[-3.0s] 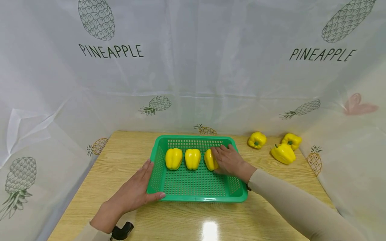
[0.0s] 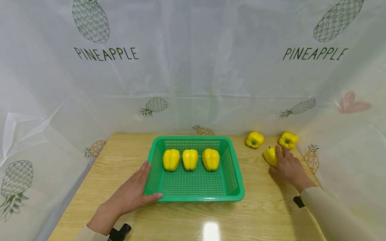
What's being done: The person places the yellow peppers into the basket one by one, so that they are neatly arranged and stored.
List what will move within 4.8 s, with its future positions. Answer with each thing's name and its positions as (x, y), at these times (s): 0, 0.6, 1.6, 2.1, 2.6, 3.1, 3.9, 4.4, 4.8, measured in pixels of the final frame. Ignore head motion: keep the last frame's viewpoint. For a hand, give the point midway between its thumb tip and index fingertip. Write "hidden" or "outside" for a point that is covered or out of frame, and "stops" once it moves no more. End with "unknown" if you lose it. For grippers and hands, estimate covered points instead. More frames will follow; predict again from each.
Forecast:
yellow bell pepper: (273, 157) (255, 167) (253, 166) (252, 155) (217, 138) (175, 154) (167, 172) (165, 178) (166, 182)
right hand: (277, 158) (261, 169) (257, 168) (256, 159) (219, 141) (176, 157) (167, 175) (164, 182) (164, 184)

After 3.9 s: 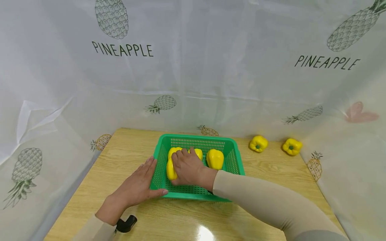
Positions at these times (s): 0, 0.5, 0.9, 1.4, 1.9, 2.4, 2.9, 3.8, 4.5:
yellow bell pepper: (175, 169) (172, 175) (172, 179) stops
right hand: (174, 172) (170, 179) (169, 181) (169, 181) (171, 182) (171, 178) (199, 153) (260, 141) (258, 145)

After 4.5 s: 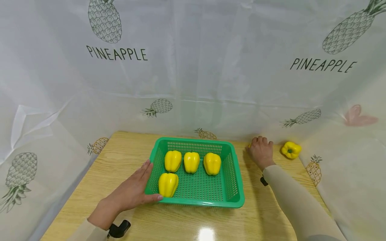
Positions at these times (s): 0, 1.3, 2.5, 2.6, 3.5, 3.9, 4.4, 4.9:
yellow bell pepper: (255, 145) (256, 152) (257, 154) (257, 154) (261, 151) (260, 149) (253, 145) (234, 140)
right hand: (256, 148) (257, 161) (263, 154) (262, 155) (265, 155) (263, 153) (256, 148) (237, 142)

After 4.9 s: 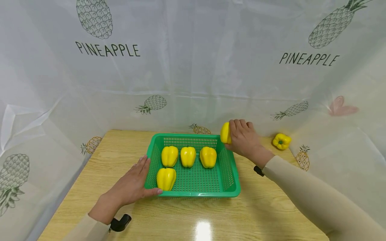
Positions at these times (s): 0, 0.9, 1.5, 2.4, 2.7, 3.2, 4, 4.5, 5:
yellow bell pepper: (228, 133) (192, 154) (190, 164) (187, 174) (187, 176) (186, 178) stops
right hand: (230, 136) (193, 157) (191, 169) (188, 179) (188, 180) (186, 181) (186, 182) (186, 172) (196, 157)

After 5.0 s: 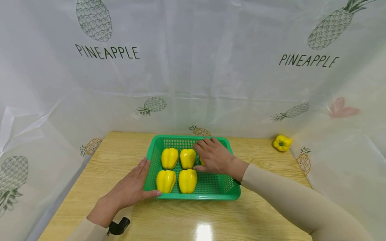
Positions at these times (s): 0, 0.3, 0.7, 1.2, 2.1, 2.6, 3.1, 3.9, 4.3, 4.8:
yellow bell pepper: (282, 143) (282, 143) (282, 143) (281, 142) (280, 141) (280, 142) (280, 145) (272, 148) (257, 153) (252, 163)
right hand: (195, 159) (210, 149) (243, 137) (272, 138) (282, 145) (280, 147) (280, 149) (272, 150) (262, 155) (256, 163)

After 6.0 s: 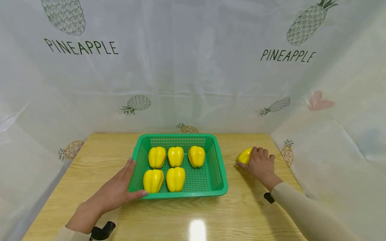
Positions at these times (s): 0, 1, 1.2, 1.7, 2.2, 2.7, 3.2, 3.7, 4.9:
yellow bell pepper: (246, 157) (244, 156) (243, 156) (246, 150) (246, 148) (242, 146) (233, 142) (211, 150) (199, 171)
right hand: (249, 159) (247, 159) (247, 158) (247, 153) (246, 151) (243, 149) (233, 143) (212, 151) (197, 175)

